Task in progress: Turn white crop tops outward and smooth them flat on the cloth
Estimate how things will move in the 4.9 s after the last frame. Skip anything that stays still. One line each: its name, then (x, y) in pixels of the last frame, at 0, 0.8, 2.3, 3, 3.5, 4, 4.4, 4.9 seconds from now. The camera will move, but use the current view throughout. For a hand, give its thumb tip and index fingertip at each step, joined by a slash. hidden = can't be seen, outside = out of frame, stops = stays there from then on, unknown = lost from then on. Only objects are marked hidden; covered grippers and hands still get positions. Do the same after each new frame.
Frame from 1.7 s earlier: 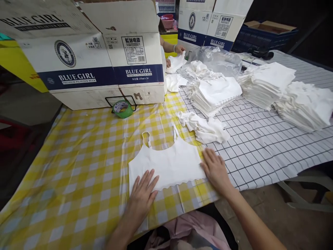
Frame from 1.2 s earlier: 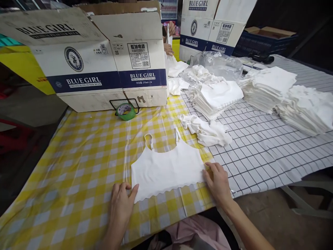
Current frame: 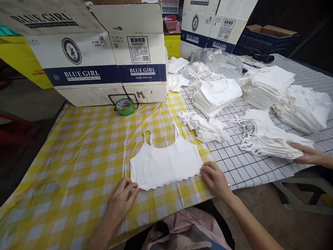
white crop top with scalloped hem: (165, 162) (165, 160) (164, 160) (163, 164) (167, 173) (164, 175) (164, 176) (162, 179)
left hand: (138, 189)/(138, 188) (164, 165)/(164, 169) (131, 174)/(132, 172) (130, 173)/(131, 169) (135, 203)/(134, 205) (145, 151)/(142, 155) (146, 150)/(143, 153) (139, 156)/(140, 160)
right hand: (204, 171)/(201, 172) (190, 158)/(191, 158) (197, 154)/(197, 155) (198, 151)/(198, 153) (208, 171)/(207, 172) (181, 151)/(178, 153) (151, 142)/(153, 142) (148, 144)/(147, 145)

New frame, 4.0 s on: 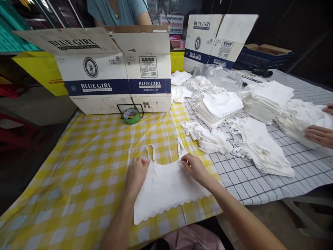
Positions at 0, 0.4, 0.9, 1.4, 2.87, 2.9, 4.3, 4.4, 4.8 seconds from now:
left hand: (149, 159)/(146, 164) (150, 158)/(147, 162) (143, 165)/(145, 169) (131, 168)/(133, 172) (171, 157)/(172, 162) (173, 156)/(173, 163) (165, 190)/(162, 196) (163, 189)/(161, 193) (167, 187)/(163, 177)
right hand: (185, 161)/(182, 163) (156, 151)/(157, 151) (152, 153)/(151, 153) (155, 150)/(159, 152) (176, 162)/(175, 164) (176, 163)/(175, 165) (185, 158)/(182, 157) (186, 159)/(182, 153) (201, 186)/(203, 184)

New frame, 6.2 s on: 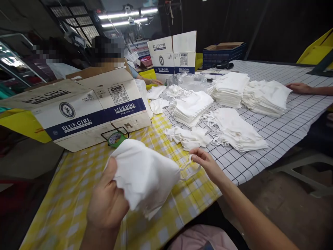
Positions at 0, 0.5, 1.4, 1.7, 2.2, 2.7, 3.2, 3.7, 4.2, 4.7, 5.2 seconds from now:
white crop top with scalloped hem: (145, 176) (145, 149) (159, 206) (159, 206) (162, 206) (161, 205) (160, 208) (158, 208) (159, 209) (158, 208) (155, 207)
left hand: (113, 159)/(125, 148) (117, 145)/(121, 132) (117, 222)/(116, 217) (123, 211)/(120, 205) (137, 193)/(142, 188) (137, 192)/(136, 195) (134, 193)/(135, 197) (132, 192)/(131, 186) (153, 200)/(153, 185) (155, 200)/(154, 185) (168, 185)/(167, 187)
right hand: (195, 157)/(192, 156) (179, 163)/(172, 158) (194, 225)/(191, 226) (190, 195)/(189, 198) (196, 174)/(194, 175) (197, 175)/(195, 177) (161, 161)/(156, 159) (150, 158)/(147, 160) (150, 158)/(147, 159) (162, 155)/(163, 154) (183, 156)/(181, 156)

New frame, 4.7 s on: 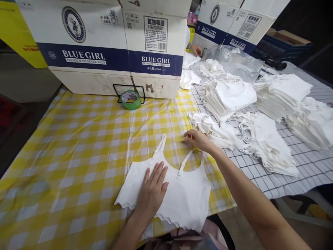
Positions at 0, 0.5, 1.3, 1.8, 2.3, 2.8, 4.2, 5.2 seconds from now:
white crop top with scalloped hem: (171, 194) (166, 192) (169, 189) (167, 188) (167, 189) (169, 192) stops
left hand: (165, 183)/(168, 168) (185, 174)/(185, 177) (189, 170)/(185, 175) (183, 188)/(188, 180) (172, 209)/(181, 197) (164, 187)/(165, 177) (145, 167)/(145, 165) (123, 188)/(116, 177)
right hand: (185, 139)/(185, 138) (208, 150)/(206, 148) (214, 148)/(211, 149) (217, 158)/(213, 158) (228, 199)/(223, 200) (217, 192)/(214, 193) (213, 179)/(213, 184) (220, 176)/(216, 168)

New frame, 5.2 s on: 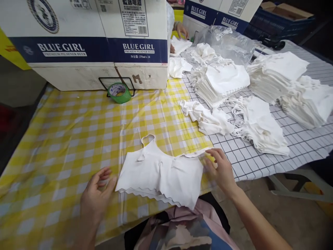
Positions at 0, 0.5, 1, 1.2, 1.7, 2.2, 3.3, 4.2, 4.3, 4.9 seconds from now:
white crop top with scalloped hem: (161, 176) (162, 175) (164, 178) (170, 179) (173, 179) (178, 179) (183, 177) (172, 165) (170, 161) (158, 146)
left hand: (116, 177)/(110, 168) (119, 190)/(117, 183) (121, 194)/(122, 191) (132, 197)/(136, 196) (136, 197)/(140, 190) (144, 200)/(149, 198) (153, 196)/(159, 188) (184, 172)/(187, 157) (186, 166)/(188, 149) (176, 104)/(174, 102)
right hand: (208, 159)/(205, 152) (163, 195)/(162, 189) (188, 189)/(183, 188) (201, 185)/(196, 182) (205, 187)/(201, 185) (214, 182)/(212, 179) (219, 184)/(218, 184) (203, 161)/(199, 163) (197, 154)/(194, 157) (183, 126)/(186, 129)

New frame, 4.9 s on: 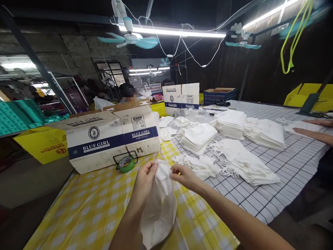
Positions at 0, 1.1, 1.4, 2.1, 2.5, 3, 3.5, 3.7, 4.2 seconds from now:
white crop top with scalloped hem: (160, 201) (156, 183) (116, 200) (124, 209) stops
crumpled white crop top: (206, 167) (206, 167) (206, 167) (206, 167) (206, 167) (206, 167) (209, 163) (209, 163) (216, 169)
left hand: (159, 164)/(161, 163) (138, 162)/(138, 161) (108, 163)/(110, 159) unknown
right hand: (170, 176)/(173, 177) (169, 168)/(169, 164) (178, 177)/(177, 175) (213, 165)/(214, 161) (215, 164)/(214, 162) (224, 160)/(222, 159) (216, 163)/(215, 162) (216, 165)/(215, 163) (220, 156)/(216, 157)

